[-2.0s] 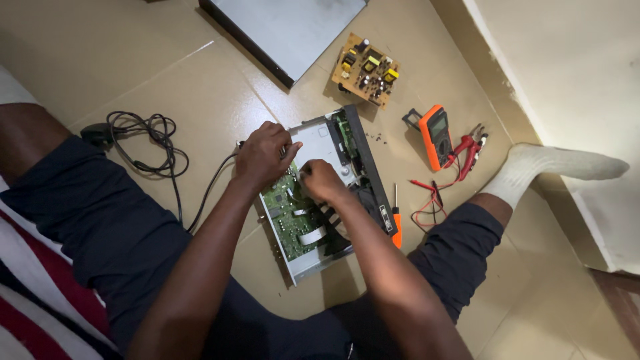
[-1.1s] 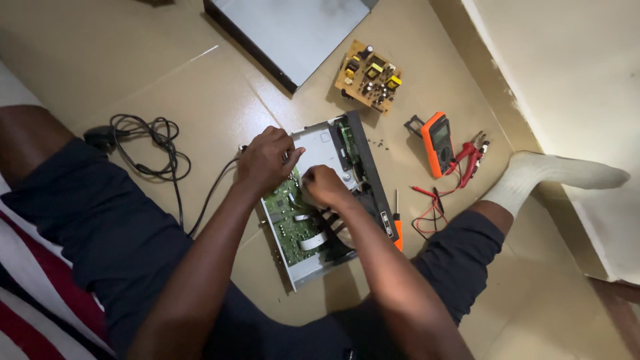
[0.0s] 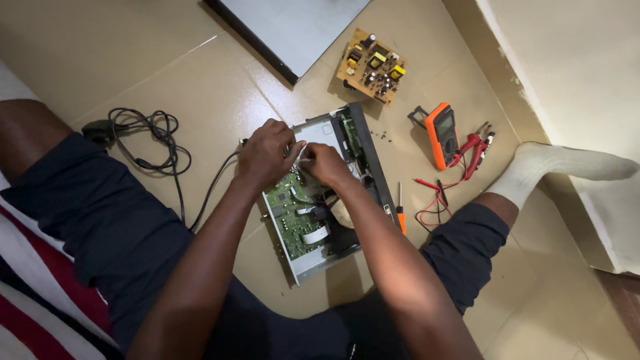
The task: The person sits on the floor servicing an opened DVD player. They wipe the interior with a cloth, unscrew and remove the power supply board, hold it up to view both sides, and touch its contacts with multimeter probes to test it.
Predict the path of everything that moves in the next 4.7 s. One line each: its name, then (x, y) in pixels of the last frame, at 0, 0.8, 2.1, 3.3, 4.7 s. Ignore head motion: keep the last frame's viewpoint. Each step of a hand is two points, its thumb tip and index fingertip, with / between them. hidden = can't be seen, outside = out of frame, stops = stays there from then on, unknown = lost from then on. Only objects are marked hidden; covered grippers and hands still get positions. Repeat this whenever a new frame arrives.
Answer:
striped off-white cloth: (338, 207) (339, 210) (463, 224) (482, 337) (482, 337)
orange-handled screwdriver: (401, 217) (401, 217) (401, 217) (401, 217) (386, 215)
left hand: (302, 144)/(292, 143) (304, 143)/(292, 143) (307, 163)/(292, 151) (301, 162)/(300, 155) (348, 182)/(341, 163)
right hand: (301, 163)/(305, 155) (304, 170)/(308, 164) (492, 230)/(495, 231) (454, 252)/(451, 246) (384, 220)/(388, 212)

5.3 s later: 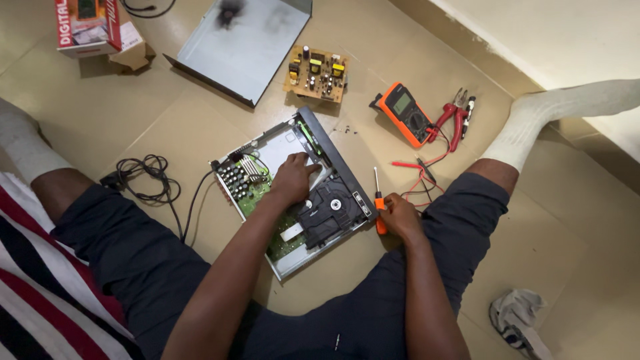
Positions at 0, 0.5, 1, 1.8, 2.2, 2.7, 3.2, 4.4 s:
orange-handled screwdriver: (379, 205) (394, 199) (385, 231) (387, 223) (391, 216) (386, 213) (382, 212) (369, 208)
left hand: (309, 181)/(322, 166) (236, 214)/(235, 211) (255, 210)/(252, 208) (314, 249)/(308, 225) (321, 250)/(317, 198) (322, 251)/(308, 200) (321, 250)/(309, 196) (322, 248)/(315, 200)
right hand: (380, 211)/(386, 203) (400, 201)/(397, 196) (394, 228)/(383, 223) (386, 231)/(384, 225) (388, 224)/(390, 219) (384, 220)/(387, 215) (380, 219)/(383, 214) (360, 207)/(369, 199)

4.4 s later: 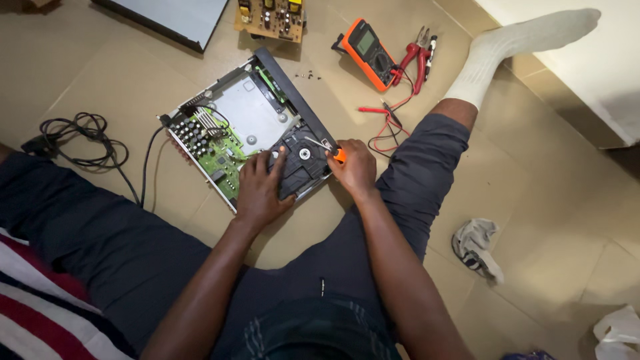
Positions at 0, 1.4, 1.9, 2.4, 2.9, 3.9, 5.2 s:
orange-handled screwdriver: (337, 153) (328, 112) (327, 148) (345, 144) (334, 163) (342, 162) (346, 162)
left hand: (293, 198)/(282, 149) (292, 199)/(276, 152) (293, 198)/(277, 156) (292, 198)/(278, 157) (292, 197)/(278, 157) (317, 204)/(306, 156) (249, 60)/(244, 45)
right hand: (328, 154)/(337, 145) (320, 118)/(321, 114) (328, 155)/(333, 140) (335, 152)/(343, 144) (336, 170)/(341, 149) (338, 171)/(346, 153) (334, 167)/(346, 157)

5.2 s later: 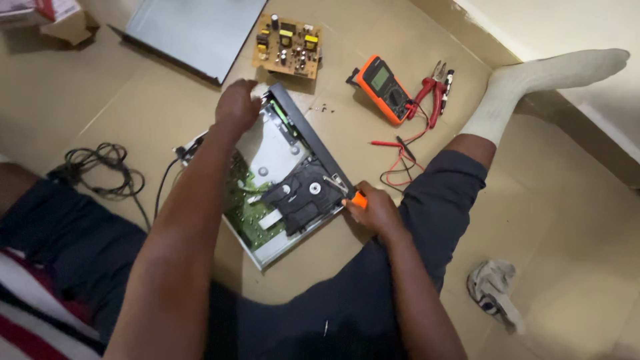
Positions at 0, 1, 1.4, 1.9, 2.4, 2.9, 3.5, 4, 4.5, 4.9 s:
orange-handled screwdriver: (356, 198) (356, 198) (357, 199) (357, 198) (356, 198) (356, 198) (357, 198) (357, 197) (355, 207) (365, 185)
opened DVD player: (267, 175) (266, 176) (267, 176) (267, 176) (267, 176) (267, 176) (269, 178) (273, 178) (273, 190) (272, 187)
left hand: (263, 97)/(259, 82) (269, 94)/(267, 92) (271, 90)/(267, 93) (269, 86)/(267, 89) (271, 98)/(269, 92) (269, 102)/(268, 93) (273, 129)/(261, 94) (205, 144)/(202, 136) (202, 145)/(207, 139) (245, 76)/(241, 73)
right hand: (344, 203)/(356, 192) (345, 205)/(357, 193) (345, 204)/(358, 195) (345, 204)/(357, 194) (346, 204)/(357, 194) (346, 204)/(357, 194) (346, 205)/(356, 194) (347, 202)/(358, 190) (345, 213)/(359, 210) (353, 187)/(361, 185)

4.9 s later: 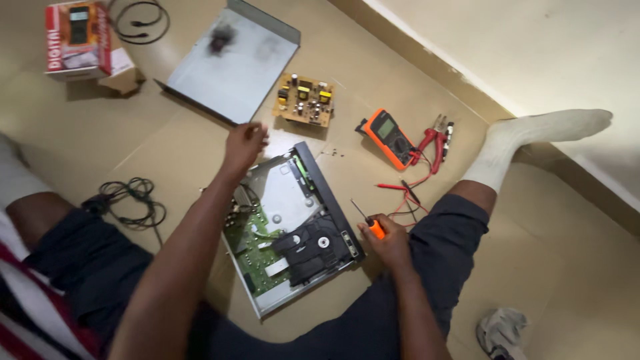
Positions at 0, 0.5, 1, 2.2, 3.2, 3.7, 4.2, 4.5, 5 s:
orange-handled screwdriver: (373, 225) (376, 212) (366, 213) (356, 221) stops
power supply circuit board: (304, 100) (306, 98) (305, 117) (306, 234) (305, 225) (308, 223) (264, 251) stops
left hand: (266, 124)/(263, 120) (281, 98)/(279, 101) (267, 133)/(269, 133) (259, 240)/(264, 231) (253, 235)/(259, 231) (243, 235)/(265, 217) (213, 243)/(256, 222) (211, 243)/(251, 222) (209, 241)/(243, 222)
right hand: (361, 227)/(369, 225) (368, 216)/(372, 209) (365, 225)/(371, 208) (341, 256)/(344, 238) (338, 247)/(341, 232) (337, 255)/(342, 245) (280, 299)/(273, 294) (280, 304)/(273, 301) (279, 297)/(277, 286)

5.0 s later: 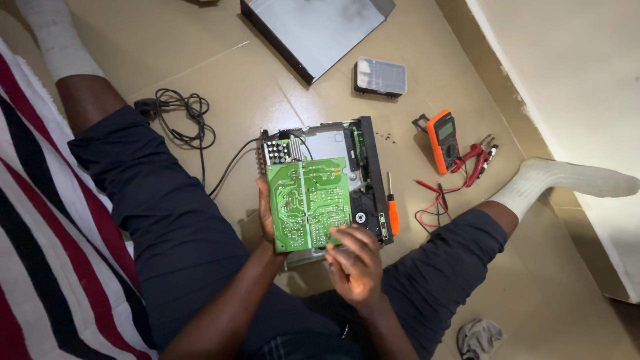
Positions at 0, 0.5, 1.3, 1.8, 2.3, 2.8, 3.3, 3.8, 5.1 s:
power supply circuit board: (309, 204) (330, 213) (350, 223) (328, 213) (341, 238) (342, 230) (353, 226) (356, 225) (367, 218)
red and black multimeter probes: (436, 191) (436, 191) (436, 191) (436, 191) (431, 186) (438, 187) (425, 232) (419, 229) (445, 222)
left hand: (260, 179)/(302, 172) (311, 205)/(322, 172) (316, 198)/(330, 206) (313, 196)/(319, 190) (328, 217)/(334, 218) (329, 215)/(335, 212) (335, 221)/(341, 213) (335, 226)/(342, 220) (353, 244)/(377, 228)
right hand: (323, 253)/(327, 242) (309, 249)/(349, 194) (398, 235)/(348, 203) (377, 227)/(363, 219) (432, 190)/(439, 180) (434, 196)/(438, 189) (425, 244)/(428, 230) (425, 238)/(427, 232) (443, 231)/(445, 226)

